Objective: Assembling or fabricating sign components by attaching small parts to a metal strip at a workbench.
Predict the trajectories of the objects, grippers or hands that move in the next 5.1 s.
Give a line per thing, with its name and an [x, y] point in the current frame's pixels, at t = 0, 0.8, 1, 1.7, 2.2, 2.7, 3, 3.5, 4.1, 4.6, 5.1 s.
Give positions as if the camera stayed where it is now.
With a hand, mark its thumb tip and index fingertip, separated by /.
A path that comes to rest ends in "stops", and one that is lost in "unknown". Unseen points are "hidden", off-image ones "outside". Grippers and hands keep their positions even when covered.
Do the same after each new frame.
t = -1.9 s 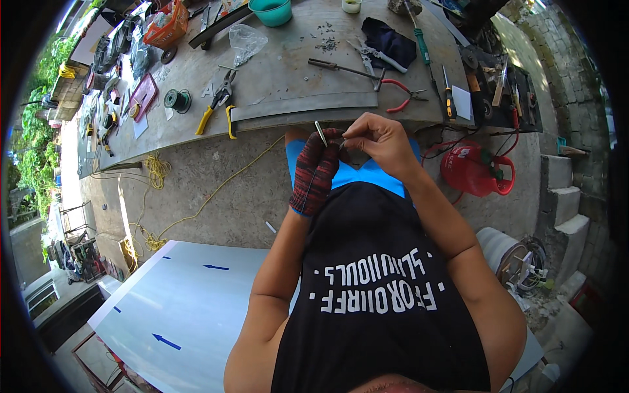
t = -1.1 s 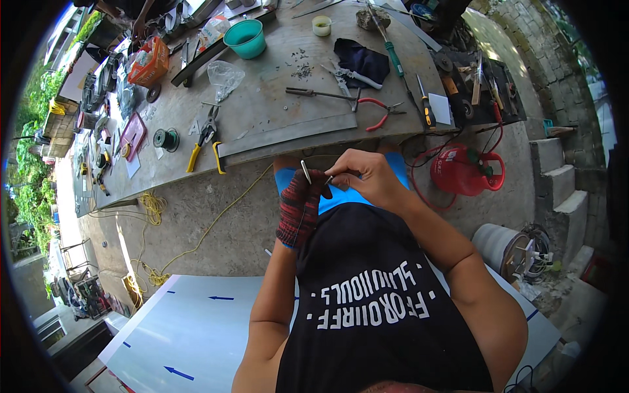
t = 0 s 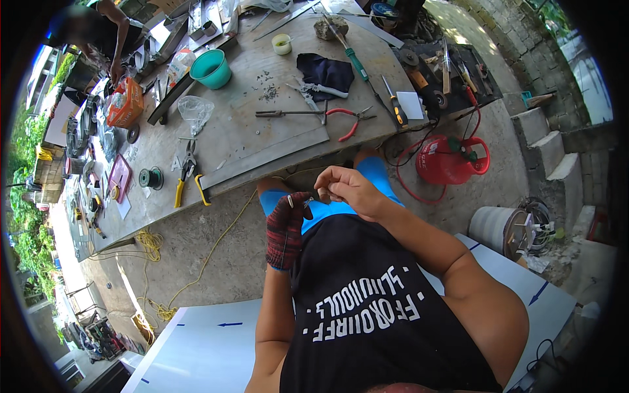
metal sign piece with two threaded bolts: [298, 204] [298, 204] [296, 203] [297, 203] [304, 200] [303, 202] [301, 201] [291, 197] [288, 199] [291, 194] [300, 196]
small metal nut: hidden hidden hidden hidden hidden [320, 201] [318, 201] [310, 195] [306, 194] [309, 189] [314, 195]
left hand: [300, 204]/[306, 197] [304, 205]/[306, 193] [301, 201]/[304, 191] [300, 206]/[302, 195] [307, 207]/[306, 194] [307, 207]/[306, 195] [306, 207]/[305, 196] [295, 203]/[296, 192] [290, 204]/[293, 192] [295, 198]/[296, 186] [301, 202]/[299, 188]
right hand: [328, 189]/[317, 187] [315, 210]/[323, 200] [314, 213]/[321, 201] [317, 202]/[328, 201] [321, 206]/[328, 200] [316, 210]/[324, 202] [313, 210]/[323, 203] [340, 198]/[336, 200] [337, 200]/[326, 198] [320, 184]/[313, 176] [323, 195]/[316, 189]

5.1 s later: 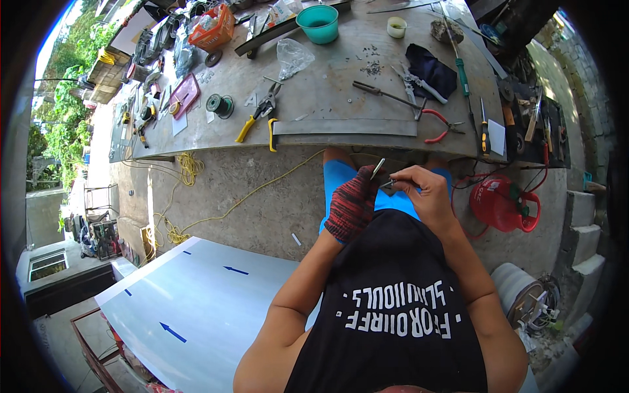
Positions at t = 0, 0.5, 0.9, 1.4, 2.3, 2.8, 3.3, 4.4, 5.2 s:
right hand: [400, 185]/[396, 177] [395, 186]/[400, 184] [392, 187]/[402, 186] [392, 193]/[399, 191] [394, 189]/[401, 191] [395, 191]/[401, 193] [394, 192]/[400, 192] [394, 187]/[400, 186] [385, 197]/[393, 187]

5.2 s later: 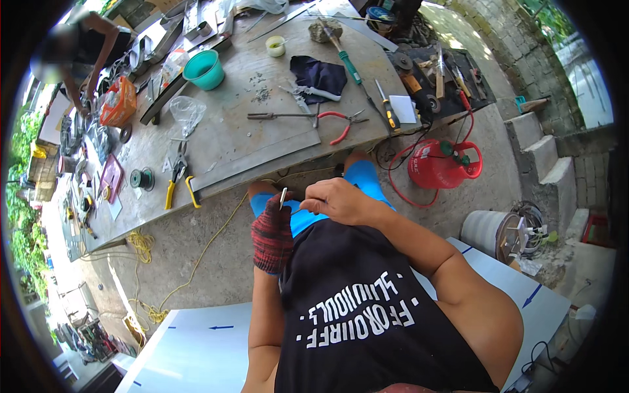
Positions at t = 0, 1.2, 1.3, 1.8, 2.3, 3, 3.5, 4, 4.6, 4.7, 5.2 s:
small metal nut: hidden hidden [311, 204] [309, 206] [307, 207] [297, 202] [298, 204] [306, 205] [303, 208] [305, 208] hidden
left hand: [284, 208]/[287, 193] [295, 208]/[290, 192] [295, 208]/[290, 192] [294, 210]/[290, 195] [293, 211]/[289, 195] [280, 207]/[277, 189] [279, 209]/[279, 191] [288, 210]/[290, 189] [293, 212]/[284, 189] stops
right hand: [304, 214]/[309, 202] [309, 209]/[315, 201] [307, 210]/[313, 201] [307, 212]/[315, 203] [304, 211]/[311, 200] [307, 216]/[287, 190] [308, 215]/[286, 191] [310, 215]/[292, 193] [305, 210]/[310, 203] stops

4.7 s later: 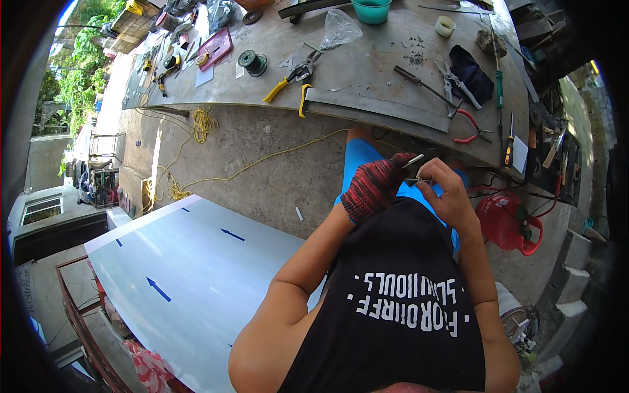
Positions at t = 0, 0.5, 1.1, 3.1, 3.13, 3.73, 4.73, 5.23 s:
metal sign piece with two threaded bolts: [409, 168] [412, 169] [409, 166] [319, 135] [320, 135] [319, 139] [324, 138] [371, 145]
clear plastic bag of nuts: [340, 29] [340, 29] [340, 29] [347, 40] [347, 41] [347, 42] [347, 36] [347, 36]
small metal nut: [419, 180] hidden hidden [331, 138] [332, 139] [331, 143] [340, 142] hidden
left hand: [401, 176]/[411, 153] [403, 178]/[415, 155] [398, 177]/[410, 155] [319, 143]/[319, 128] [320, 144]/[320, 128] [319, 149]/[320, 134] [323, 144]/[328, 130] [372, 144]/[379, 150]
right hand: [419, 185]/[425, 180] [415, 185]/[422, 182] [414, 180]/[420, 177] [352, 40]/[354, 39] [353, 40]/[354, 40] [355, 41]/[356, 42] [369, 74]/[371, 72] [384, 175]/[386, 167]

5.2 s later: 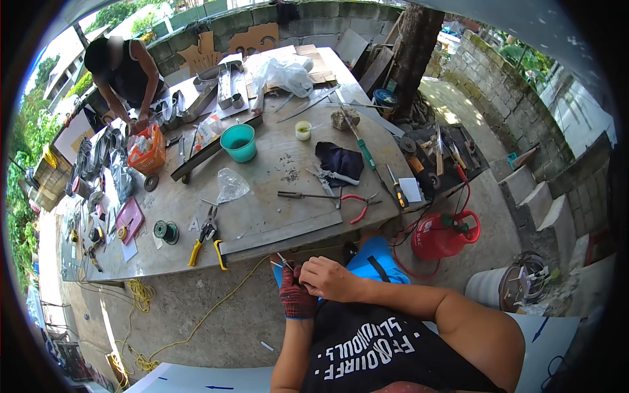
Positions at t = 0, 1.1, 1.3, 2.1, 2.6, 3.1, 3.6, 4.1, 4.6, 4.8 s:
metal sign piece with two threaded bolts: [289, 267] [315, 260] [319, 267] [334, 270] [331, 276] [337, 269] stops
small metal nut: hidden [326, 260] [328, 269] [343, 273] hidden hidden hidden hidden hidden hidden
small metal nut: hidden [342, 237] [336, 246] [335, 260] [328, 270] [338, 264] [336, 268] stops
left hand: [289, 267]/[297, 268] [313, 264]/[318, 261] [320, 273]/[322, 267] [332, 278]/[332, 269] [331, 280]/[331, 271] [325, 285]/[329, 267] [328, 287]/[330, 271] [327, 285]/[329, 272] [328, 290]/[328, 275] [328, 290]/[329, 275]
right hand: [309, 288]/[307, 281] [346, 243]/[346, 238] [340, 251]/[336, 242] [336, 266]/[338, 258] [328, 270]/[348, 259] [335, 268]/[343, 261] [332, 272]/[344, 263] [337, 272]/[344, 262] stops

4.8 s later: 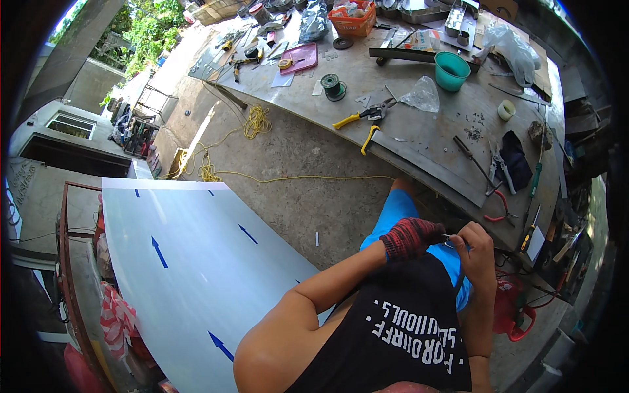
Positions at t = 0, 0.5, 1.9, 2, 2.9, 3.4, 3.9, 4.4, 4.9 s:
metal sign piece with two threaded bolts: [445, 237] [445, 237] [446, 239] [446, 239] [444, 240] [443, 242] [421, 199] [424, 201] [426, 205]
small metal nut: [453, 236] [455, 236] [453, 237] [453, 237] [451, 237] [452, 241] [426, 193] [424, 194] [431, 203]
left hand: [426, 246]/[439, 235] [423, 246]/[440, 234] [439, 240]/[442, 237] [433, 246]/[439, 242] [430, 242]/[443, 235] [431, 245]/[435, 245] [419, 195]/[426, 198] [420, 200]/[427, 203] [425, 202]/[430, 205]
right hand: [452, 240]/[461, 237] [454, 236]/[461, 239] [453, 238]/[461, 239] [455, 239]/[462, 240] [450, 240]/[461, 238] [452, 239]/[459, 244] [459, 228]/[466, 227] [425, 231]/[433, 226] [432, 236]/[436, 233]

